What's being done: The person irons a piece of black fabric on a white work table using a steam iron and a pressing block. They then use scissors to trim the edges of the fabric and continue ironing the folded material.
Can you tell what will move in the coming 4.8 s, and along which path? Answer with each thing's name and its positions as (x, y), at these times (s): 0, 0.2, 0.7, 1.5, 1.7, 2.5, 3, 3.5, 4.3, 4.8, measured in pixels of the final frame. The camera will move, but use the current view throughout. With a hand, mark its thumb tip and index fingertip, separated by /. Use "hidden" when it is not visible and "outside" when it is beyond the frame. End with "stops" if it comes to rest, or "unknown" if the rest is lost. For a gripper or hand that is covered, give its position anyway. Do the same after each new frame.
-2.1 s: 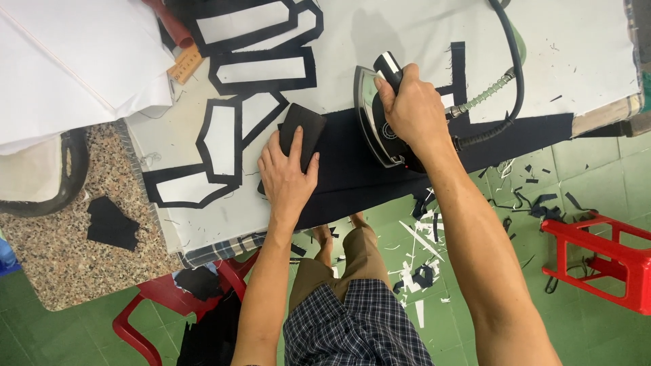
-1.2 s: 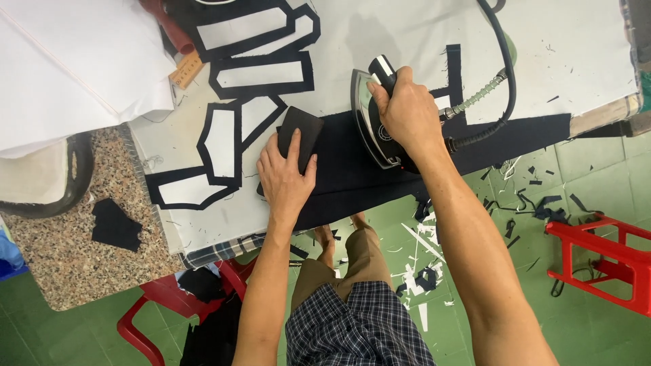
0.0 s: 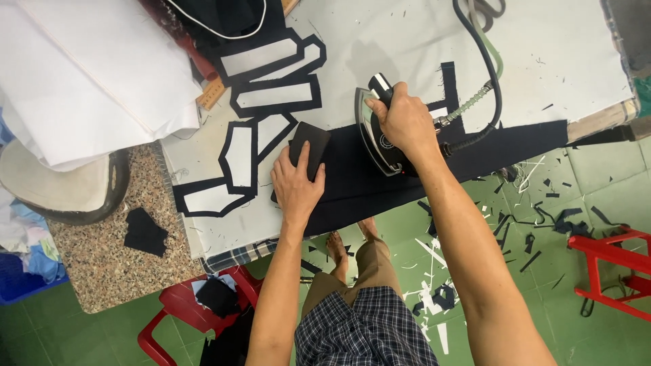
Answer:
steam iron: (393, 133) (392, 133) (393, 134) (422, 133) (448, 115) (450, 105) (453, 105) (446, 105) (479, 90) (470, 95)
dark wooden pressing block: (303, 160) (303, 159) (302, 159) (301, 161) (298, 166) (298, 166) (309, 164) (295, 174) stops
left hand: (322, 164)/(308, 143) (322, 165)/(307, 143) (322, 163)/(308, 142) (329, 160)/(316, 145) (386, 161)/(363, 146) (338, 152)/(303, 143) (332, 167)/(296, 157) (316, 173)/(280, 173) stops
right hand: (367, 103)/(394, 104) (369, 102)/(394, 104) (371, 101)/(389, 100) (388, 135)/(394, 119) (423, 130)/(419, 110) (438, 124)/(431, 99) (438, 120)/(436, 100) (440, 121)/(437, 98) (472, 108)/(467, 90) (465, 116)/(460, 96)

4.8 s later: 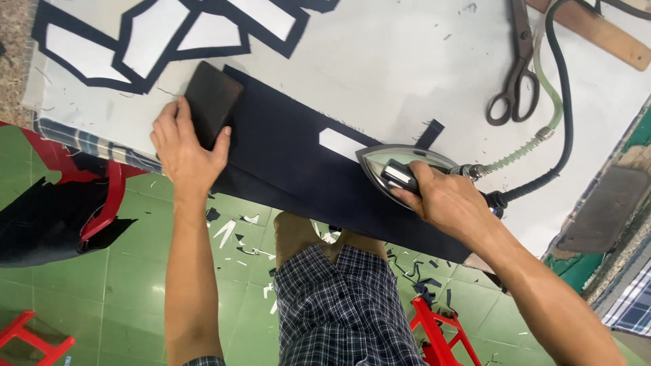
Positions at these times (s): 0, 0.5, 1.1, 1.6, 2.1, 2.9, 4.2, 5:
steam iron: (419, 181) (349, 152) (469, 212) (579, 204) (566, 186) (578, 182) (578, 175) (578, 175)
dark wooden pressing block: (205, 107) (202, 108) (303, 148) (450, 180) (367, 83) (380, 26) stops
large tailor's scissors: (519, 63) (519, 63) (519, 63) (519, 63) (519, 63) (519, 63) (505, 212) (470, 193)
left hand: (230, 127)/(185, 98) (226, 126)/(179, 96) (307, 168)/(302, 130) (439, 194)/(466, 168) (373, 106)/(380, 61) (326, 128)/(301, 96) (407, 190)/(359, 171) (415, 181)/(365, 169)
right hand: (399, 196)/(413, 172) (314, 159)/(334, 136) (447, 215)/(459, 199) (610, 182)/(623, 183) (594, 160)/(603, 169) (558, 210)/(622, 187) (523, 235)/(511, 223) (504, 221)/(485, 216)

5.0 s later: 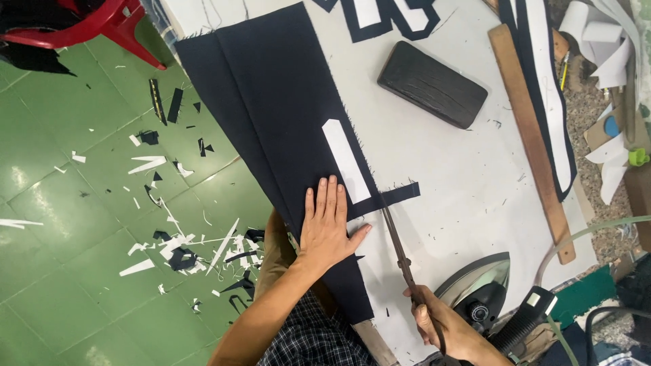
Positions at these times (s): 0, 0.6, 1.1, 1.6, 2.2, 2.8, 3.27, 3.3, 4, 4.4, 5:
large tailor's scissors: (406, 266) (409, 294) (372, 276) (369, 266) (361, 245) (350, 218) (346, 226) (346, 227) (260, 177) (265, 162) (275, 142)
left hand: (371, 225)/(340, 184) (327, 219)/(306, 188) (316, 213)/(303, 187) (316, 213)/(301, 188) (318, 215)/(301, 188) (319, 217)/(303, 189) (300, 201)/(286, 166) (293, 191)/(280, 156) (284, 94)/(307, 77) stops
right hand: (418, 307)/(401, 298) (422, 329)/(414, 339) (380, 319)/(371, 305) (373, 311)/(372, 303) (366, 284)/(364, 283) (352, 251)/(349, 245) (348, 252)/(345, 254) (352, 262)/(346, 261) (227, 201)/(225, 196) (235, 180)/(227, 183) (244, 155)/(228, 168)

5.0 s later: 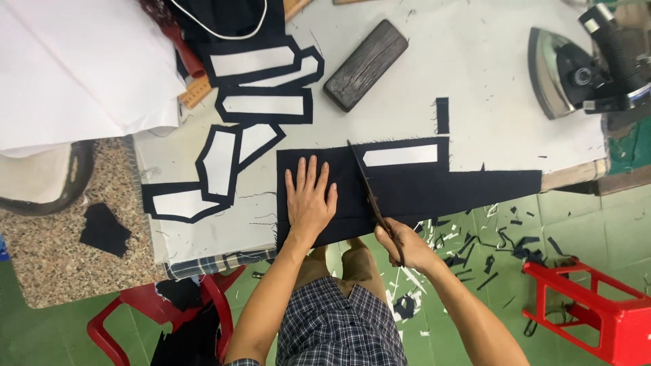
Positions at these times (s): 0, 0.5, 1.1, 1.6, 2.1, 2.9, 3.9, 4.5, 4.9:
large tailor's scissors: (374, 203) (483, 208) (537, 130) (457, 206) (432, 191) (501, 175) (488, 194) (466, 185) (470, 180)
black placket piece with white strip: (401, 156) (412, 157) (434, 107) (364, 160) (363, 158) (396, 129) (390, 140) stops
left hand: (335, 184)/(328, 164) (402, 155)/(399, 141) (441, 115)/(433, 113) (342, 205)/(352, 211) (365, 201)/(341, 178) (400, 165)/(416, 133) (424, 168)/(427, 162) stops
right hand: (375, 229)/(378, 243) (482, 239)/(457, 236) (532, 169)/(498, 165) (465, 235)/(472, 248) (431, 217)/(434, 227) (504, 207)/(485, 209) (517, 218)/(491, 223) (480, 211)/(465, 211) (492, 208)/(468, 205)

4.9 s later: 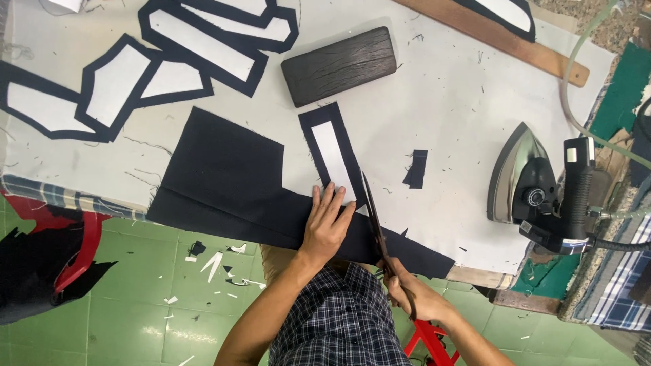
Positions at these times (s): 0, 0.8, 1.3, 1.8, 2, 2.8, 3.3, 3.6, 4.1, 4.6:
dark wooden pressing block: (339, 66) (339, 66) (339, 66) (339, 66) (339, 66) (339, 66) (346, 65) (353, 12) stops
large tailor's scissors: (381, 241) (375, 227) (424, 211) (447, 208) (442, 165) (457, 107) (457, 107) (463, 93) (480, 26) (480, 26)
black placket piece with white strip: (333, 160) (333, 162) (332, 156) outside outside outside stops
left hand: (348, 208)/(354, 203) (352, 211)/(354, 206) (349, 204)/(351, 200) outside (223, 19)/outside (300, 182)/(290, 149) (353, 124)/(348, 80) (373, 75)/(352, 26) (282, 150)/(279, 123) (164, 82)/(139, 41)
right hand: (386, 280)/(373, 260) (377, 264)/(366, 254) (406, 241)/(399, 238) (420, 231)/(417, 225) (409, 194)/(437, 181) (447, 254)/(459, 250) (409, 229)/(429, 214) (416, 157)/(442, 137) (384, 145)/(397, 120) (396, 265)/(426, 256)

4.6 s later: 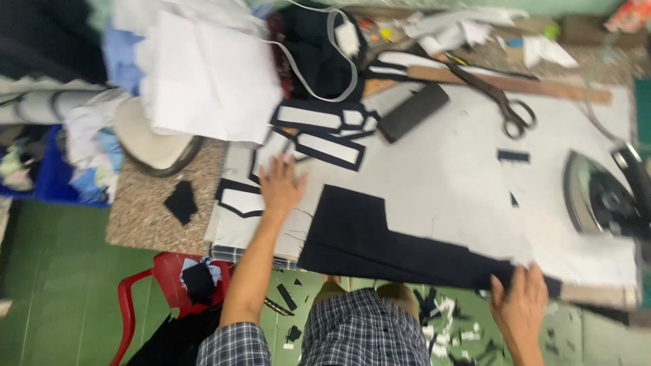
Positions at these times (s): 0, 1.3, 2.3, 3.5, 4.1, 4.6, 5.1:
large black fabric piece: (392, 252) (446, 154) (402, 204) (416, 197) (405, 209) (396, 236) (399, 235)
left hand: (305, 174)/(291, 155) (301, 131)/(306, 129) (327, 261)/(339, 237) (577, 365)/(582, 357) (346, 254)/(330, 230) (351, 261)/(340, 235) (500, 272)/(486, 236)
right hand: (495, 279)/(519, 266) (585, 177)/(593, 173) (520, 235)/(511, 225) (523, 185)/(514, 182) (492, 248)/(503, 230) (491, 281)/(502, 261) (638, 222)/(644, 194)

